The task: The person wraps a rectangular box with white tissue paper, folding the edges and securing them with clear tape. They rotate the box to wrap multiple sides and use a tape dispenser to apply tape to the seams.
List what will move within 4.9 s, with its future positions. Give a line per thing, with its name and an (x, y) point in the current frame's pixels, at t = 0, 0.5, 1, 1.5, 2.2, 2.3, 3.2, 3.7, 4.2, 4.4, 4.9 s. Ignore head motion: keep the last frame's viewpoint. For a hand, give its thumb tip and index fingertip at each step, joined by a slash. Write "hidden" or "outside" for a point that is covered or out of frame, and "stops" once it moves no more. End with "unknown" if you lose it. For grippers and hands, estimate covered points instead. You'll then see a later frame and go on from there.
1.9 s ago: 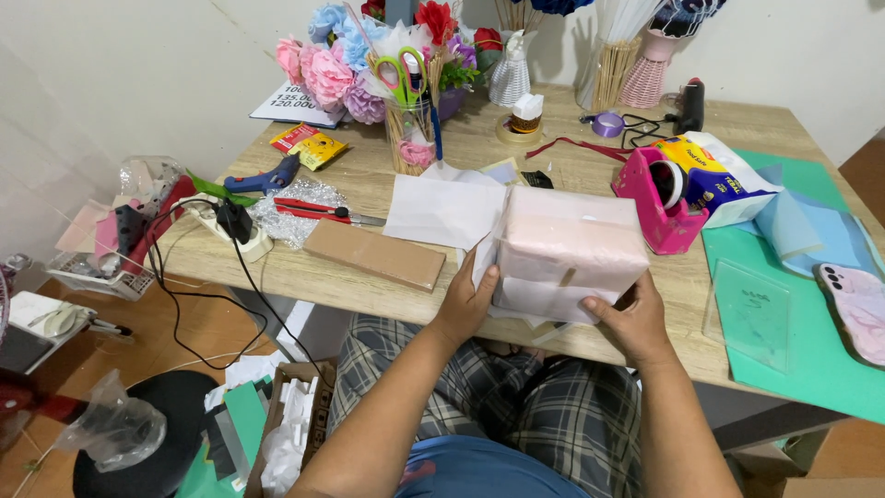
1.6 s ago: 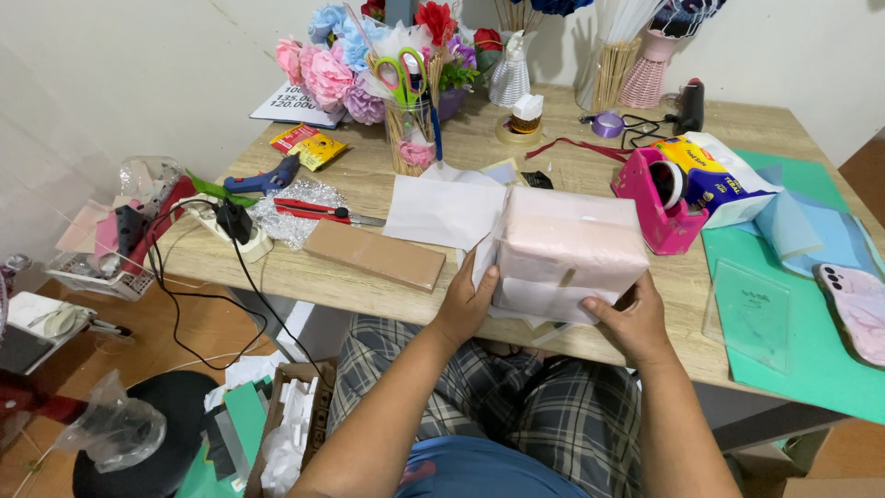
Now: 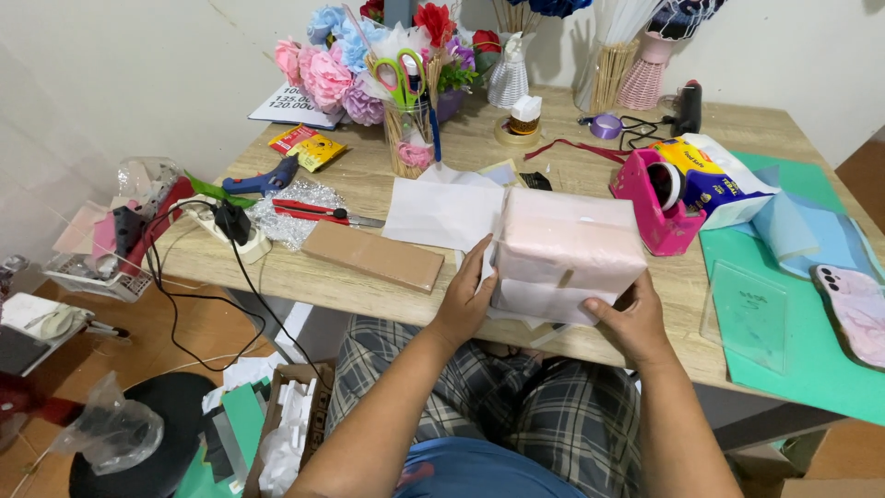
pale pink wrapped box: (568, 252) (602, 233) (605, 232) (587, 226) (591, 249) (587, 251) (590, 244) (591, 244) (593, 242) (588, 243) (570, 226)
white tissue paper sheet: (488, 260) (495, 229) (521, 239) (523, 243) (489, 223) (492, 225) (511, 219) (518, 221) (531, 232) (531, 232) (524, 244)
left hand: (493, 268)/(491, 239) (487, 232)/(477, 245) (531, 263)/(488, 240) (544, 253)/(500, 223) (473, 229)/(474, 220) (485, 234)/(494, 224) (511, 227)/(518, 190) (515, 241)/(522, 202) (551, 261)/(542, 206) (521, 225)/(547, 202) (540, 246)/(531, 197)
right hand: (580, 306)/(612, 265) (604, 275)/(679, 203) (578, 273)/(678, 266) (553, 286)/(656, 270) (599, 299)/(614, 264) (597, 304)/(612, 267) (609, 307)/(627, 267) (607, 312)/(618, 273) (612, 312)/(616, 276) (617, 310)/(615, 273) (594, 248)/(632, 195)

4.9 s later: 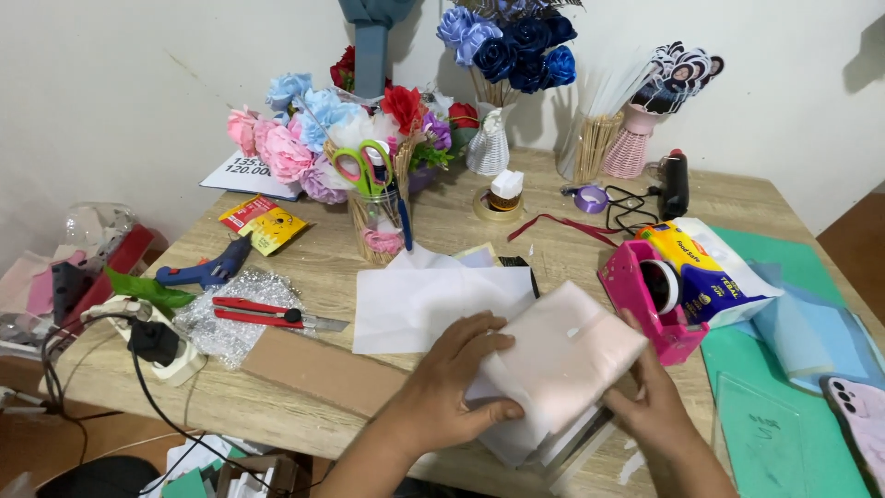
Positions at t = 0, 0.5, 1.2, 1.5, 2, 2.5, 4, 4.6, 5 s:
pale pink wrapped box: (556, 365) (564, 367) (549, 355) (549, 355) (546, 356) (532, 351) (542, 346) stops
white tissue paper sheet: (501, 408) (520, 413) (552, 426) (546, 433) (543, 436) (522, 436) (505, 480) (520, 484) (518, 464)
left hand: (520, 413)/(508, 342) (541, 427)/(519, 359) (545, 435)/(529, 398) (537, 436)/(522, 400) (511, 415)/(473, 324) (471, 402)/(502, 374) (456, 455)/(478, 441) (473, 488)/(482, 489) (491, 478)/(487, 469)
right hand: (584, 385)/(624, 311) (508, 472)/(567, 418) (604, 426)/(611, 427) (608, 433)/(617, 433) (591, 438)/(611, 375) (592, 394)/(609, 324) (561, 420)/(627, 303) outside/(589, 487) (565, 477)/(562, 462)

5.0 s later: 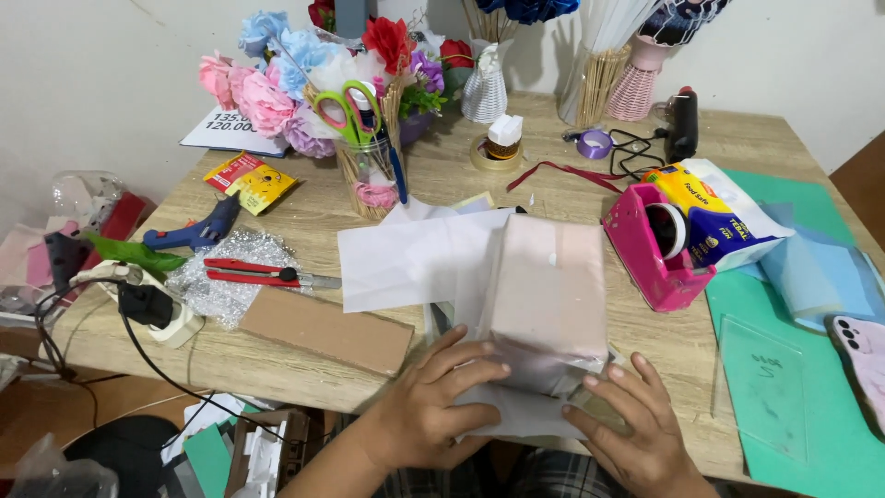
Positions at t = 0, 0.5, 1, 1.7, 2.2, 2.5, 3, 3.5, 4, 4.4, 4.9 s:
pale pink wrapped box: (545, 302) (550, 294) (549, 288) stops
white tissue paper sheet: (523, 412) (544, 375) (550, 368) (549, 366) (546, 360) (547, 358) (546, 347) (542, 353) (556, 353) (563, 358) (567, 356)
left hand: (496, 426)/(491, 418) (516, 395)/(495, 396) (519, 369)/(509, 369) (513, 356)/(506, 357) (512, 352)/(505, 350) (511, 348)/(505, 347) (509, 339)/(502, 336) (494, 324)/(498, 325) (507, 324)/(529, 340) (536, 346)/(549, 321) (542, 353)/(548, 333)
right hand: (569, 423)/(567, 408) (584, 405)/(595, 392) (588, 384)/(591, 366) (593, 380)/(595, 367) (585, 376)/(587, 363) (591, 366)/(598, 352) (584, 358)/(594, 354) (596, 344)/(599, 341) (594, 337)/(600, 342) (593, 338)/(600, 342) (695, 269)/(685, 262)

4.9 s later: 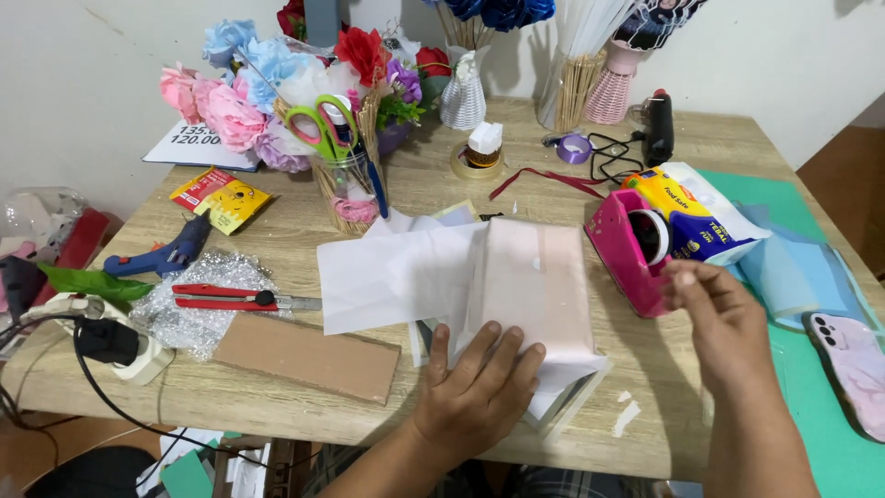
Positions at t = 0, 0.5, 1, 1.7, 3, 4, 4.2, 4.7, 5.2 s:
right hand: (681, 276)/(670, 268) (673, 262)/(669, 273) (695, 267)/(693, 285) (664, 289)/(671, 293) (589, 339)/(571, 316) (717, 254)/(718, 264) (685, 257)/(677, 273) (680, 256)/(678, 265) (694, 265)/(691, 275)

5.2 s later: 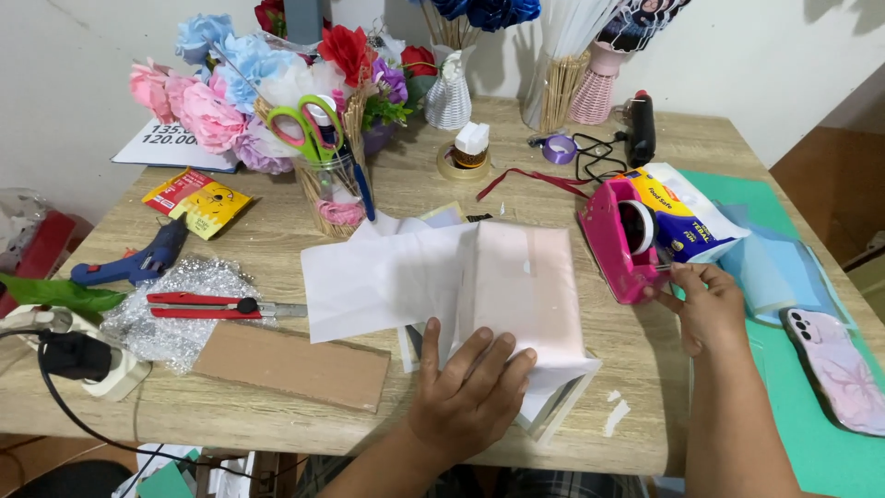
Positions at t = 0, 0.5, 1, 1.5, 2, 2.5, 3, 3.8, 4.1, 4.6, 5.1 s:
pale pink wrapped box: (523, 299) (520, 299) (517, 303) (514, 295) (503, 284) (519, 302) (526, 302) (526, 302) (528, 303) (488, 303) (455, 303)
white tissue paper sheet: (552, 378) (550, 375) (539, 382) (524, 383) (523, 375) (524, 376) (535, 380) (535, 380) (539, 384) (512, 390) (441, 363)
left hand: (519, 377)/(529, 356) (519, 374)/(527, 355) (488, 360)/(517, 345) (483, 351)/(473, 311) (487, 350)/(451, 305) (465, 353)/(459, 313) (448, 349)/(439, 294) (526, 389)/(523, 340) (500, 361)/(477, 298) (505, 362)/(438, 324) (416, 321)/(384, 272)
right hand: (677, 263)/(675, 273) (662, 276)/(662, 278) (659, 264)/(658, 270) (541, 367)/(478, 303) (516, 348)/(503, 297) (546, 304)/(536, 264) (624, 315)/(604, 318) (616, 340)/(600, 285) (627, 337)/(574, 293) (552, 405)/(515, 331) (549, 336)/(540, 315)

